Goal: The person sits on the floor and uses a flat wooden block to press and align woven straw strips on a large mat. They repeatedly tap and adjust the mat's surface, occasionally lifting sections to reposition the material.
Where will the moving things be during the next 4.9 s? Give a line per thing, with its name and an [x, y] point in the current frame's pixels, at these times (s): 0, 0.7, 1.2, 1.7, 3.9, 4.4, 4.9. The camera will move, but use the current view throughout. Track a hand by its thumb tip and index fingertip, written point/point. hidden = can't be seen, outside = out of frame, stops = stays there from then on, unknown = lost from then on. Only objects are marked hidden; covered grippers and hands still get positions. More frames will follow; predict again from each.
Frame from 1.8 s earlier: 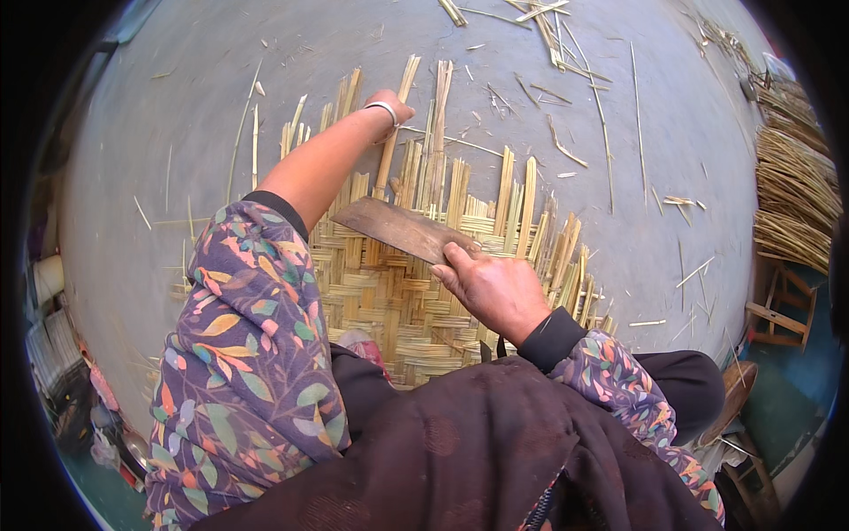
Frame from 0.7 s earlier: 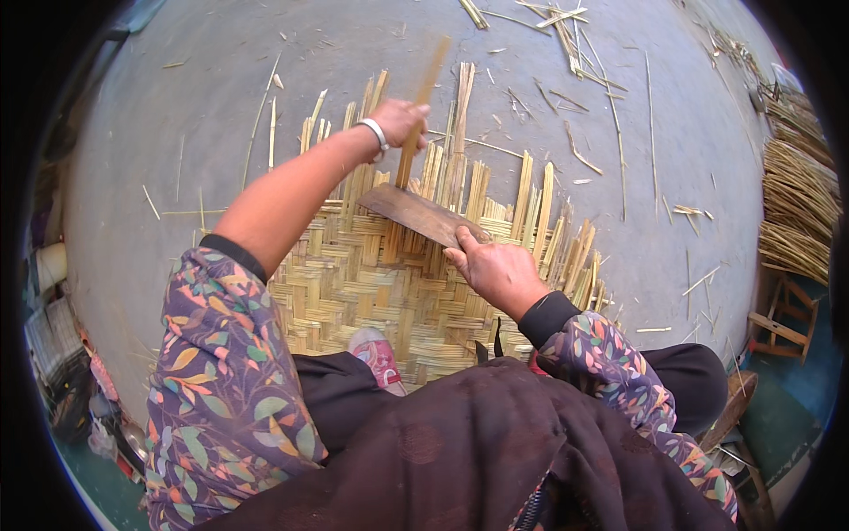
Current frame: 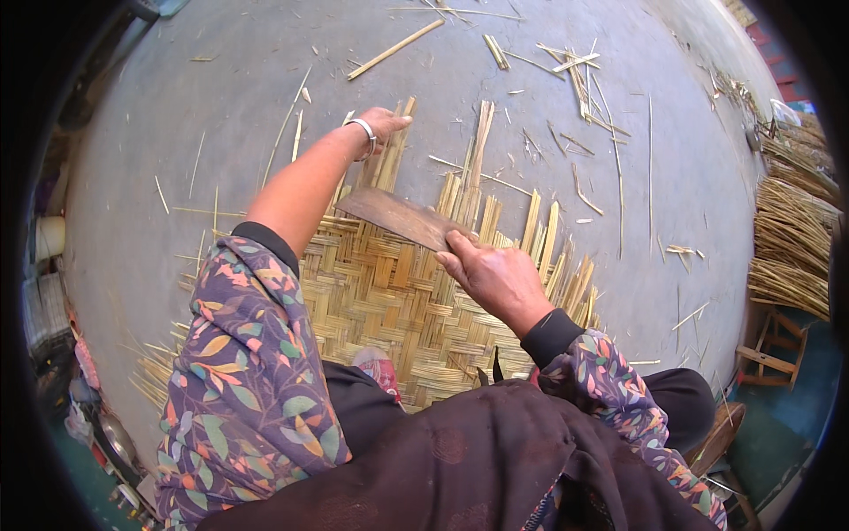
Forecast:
broad cleaver: [402, 219] [416, 195] [406, 197] [369, 227] [350, 228] [327, 221] [282, 245]
short straw strip: [398, 139] [403, 132] [392, 75] [385, 34] stops
narrow straw strip: [341, 133] [341, 133] [341, 133] [341, 137] [332, 147] [310, 127] [290, 110]
left hand: [410, 118]/[398, 126] [412, 125]/[413, 141] [360, 33]/[343, 45] [382, 157]/[376, 165] [339, 162]/[344, 183] [291, 134]/[278, 130] [274, 193]/[260, 218]
right hand: [444, 259]/[461, 245] [431, 221]/[449, 208] [442, 226]/[456, 226] [408, 254]/[431, 243] [365, 250]/[394, 226] [374, 235]/[401, 236] [323, 250]/[338, 221]

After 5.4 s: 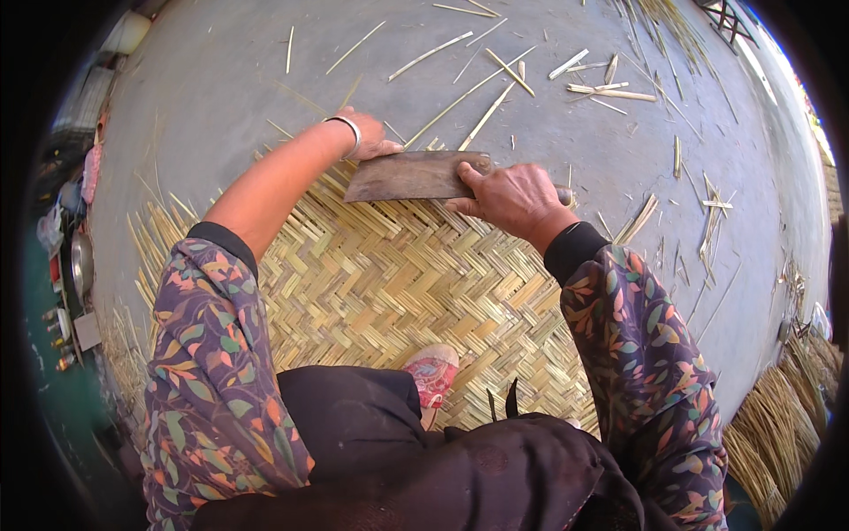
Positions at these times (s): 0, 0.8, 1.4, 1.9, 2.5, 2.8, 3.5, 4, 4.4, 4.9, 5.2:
broad cleaver: [418, 177] [415, 184] [400, 215] [384, 186] [388, 202] [501, 190] [479, 152] [463, 164] [494, 160] [484, 149] [476, 163]
left hand: [395, 147]/[367, 151] [497, 127]/[478, 127] [368, 155]/[344, 159] [352, 165]/[337, 163] [464, 75]/[450, 69] [429, 54]/[417, 61] [408, 84]/[403, 96] [413, 81]/[409, 95] [403, 80]/[399, 96] stops
right hand: [454, 207]/[475, 176] [442, 214]/[468, 183] [442, 243]/[468, 223] [414, 214]/[434, 179] [438, 233]/[459, 226] [549, 211]/[551, 223] [518, 150]/[522, 175] [501, 154]/[509, 180] [535, 157]/[537, 183] [531, 144]/[535, 172] [513, 159]/[519, 182]

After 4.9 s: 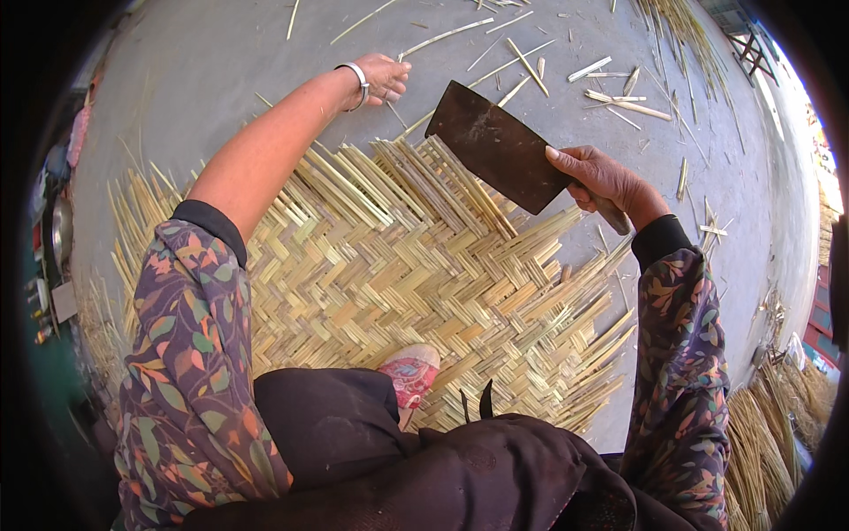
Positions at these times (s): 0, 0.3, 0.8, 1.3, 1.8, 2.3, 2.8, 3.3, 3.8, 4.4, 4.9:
broad cleaver: [494, 146] [483, 160] [407, 172] [416, 195] [419, 197] [401, 184] [400, 183] [389, 183] [411, 196] [400, 189] [407, 194]
long pale straw strip: [511, 94] [511, 94] [511, 94] [498, 112] [496, 113] outside stops
long thin straw strip: [484, 78] [484, 78] [484, 78] [484, 78] [484, 78] [480, 75] [492, 81] [461, 19] [415, 49] stops
left hand: [414, 65]/[405, 80] [417, 66]/[408, 81] [453, 124]/[435, 125] [465, 159]/[451, 145] [467, 146]/[452, 157] [433, 113]/[415, 101] [417, 121]/[416, 122] [443, 51]/[434, 53] [440, 146]/[433, 138] [449, 144]/[441, 147] [452, 133]/[442, 146]
right hand: [545, 149]/[543, 177] [524, 162]/[525, 186] [442, 196]/[461, 199] [434, 230]/[463, 230] [462, 228]/[464, 224] [468, 229]/[467, 228] [454, 223]/[456, 224] [454, 227]/[454, 226] [458, 235]/[458, 233] [455, 235]/[457, 232] [454, 230]/[455, 227]

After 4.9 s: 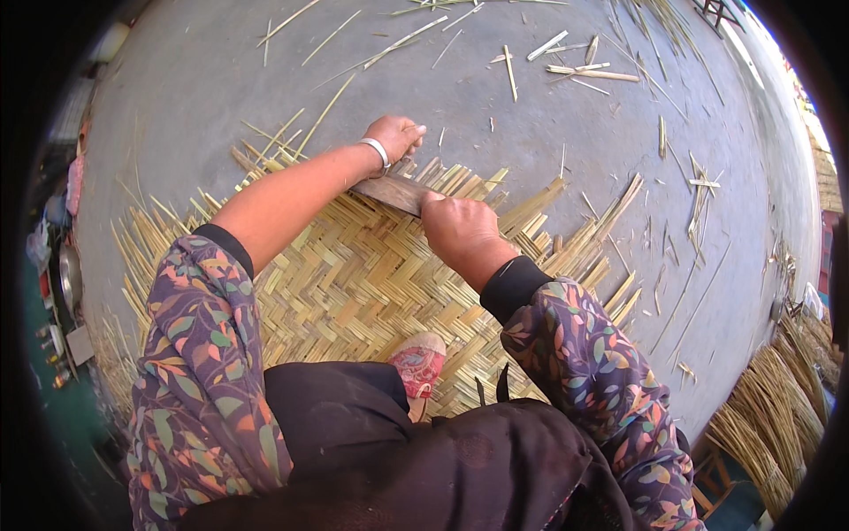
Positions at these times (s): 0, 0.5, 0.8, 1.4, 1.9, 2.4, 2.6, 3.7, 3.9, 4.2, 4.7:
broad cleaver: [389, 191] [399, 171] [469, 219] [477, 279] [483, 272] [485, 267] [489, 261] [615, 384] [542, 330] [379, 277] [312, 168]
left hand: [425, 129]/[418, 143] outside [226, 253]/[211, 267] [333, 407]/[315, 408] [341, 423]/[327, 426] [344, 416]/[330, 418] [343, 402]/[330, 402] [197, 118]/[210, 131] [202, 111]/[212, 125] [166, 183]/[175, 196] [131, 212]/[135, 230]
right hand: [437, 218]/[438, 216] [464, 210]/[464, 207] [535, 270]/[549, 272] [532, 312]/[538, 304] [538, 306]/[547, 292] [545, 297]/[548, 281] [550, 290]/[550, 274] [645, 428]/[641, 418] [605, 399]/[604, 378] [440, 323]/[458, 310] [356, 187]/[364, 183]

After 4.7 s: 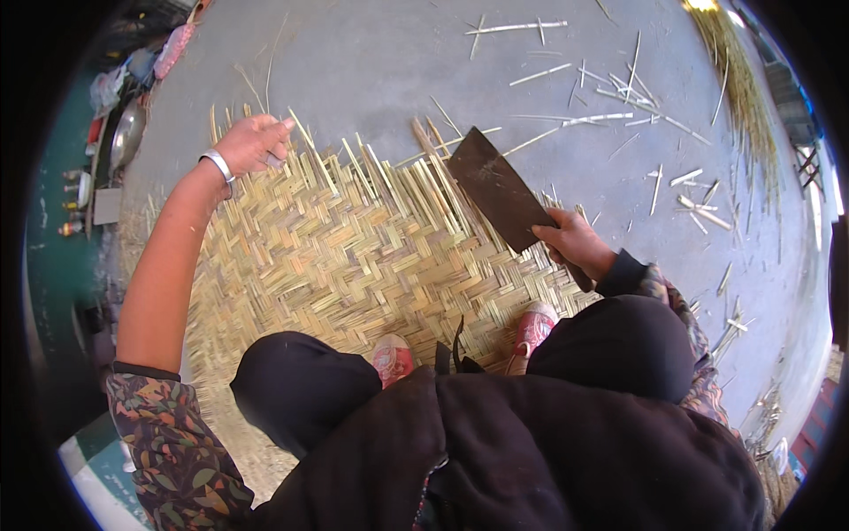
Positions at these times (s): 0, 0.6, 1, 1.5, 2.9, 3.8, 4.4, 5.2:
broad cleaver: [499, 190] [515, 209] [501, 268] [508, 282] [501, 220] [479, 268] [417, 263] [483, 212]
left hand: [295, 120]/[284, 139] [431, 93]/[403, 88] [456, 176]/[468, 165] [475, 206]/[491, 196] [523, 209]/[509, 212] [459, 201]/[465, 199] [459, 209]/[469, 202] [450, 169]/[460, 171]
right hand: [535, 231]/[534, 227] [556, 246]/[550, 241] [563, 286]/[548, 277] [563, 305]/[548, 282] [545, 242]/[537, 215] [546, 274]/[525, 260] [474, 281]/[463, 263] [542, 242]/[530, 212]

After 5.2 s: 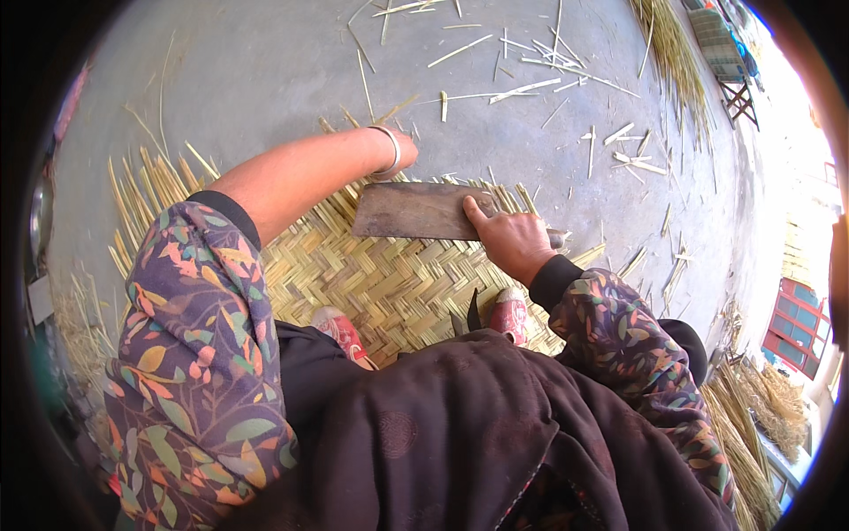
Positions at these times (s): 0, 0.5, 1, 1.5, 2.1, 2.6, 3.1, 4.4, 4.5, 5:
broad cleaver: [422, 211] [416, 215] [387, 239] [357, 230] [344, 227] [330, 196] [320, 187] [370, 206] [372, 207] [355, 194]
thin straw strip: [397, 129] [397, 129] [397, 129] [408, 122] [406, 125] [399, 118] [344, 83] hidden hidden hidden
left hand: [376, 170]/[385, 169] [382, 173]/[380, 172] [387, 139]/[376, 132] [387, 151]/[389, 144] [380, 138]/[382, 134] [381, 131]/[377, 133] [341, 88]/[338, 93] [431, 151]/[415, 164] [417, 151]/[402, 166] [422, 18]/outside
right hand: [490, 231]/[472, 201] [479, 233]/[469, 201] [459, 266]/[444, 242] [386, 260]/[396, 258] [376, 259]/[387, 258] [342, 224]/[353, 225] [358, 231]/[358, 227] [400, 241]/[401, 238] [400, 240]/[401, 238] [410, 245]/[411, 241]

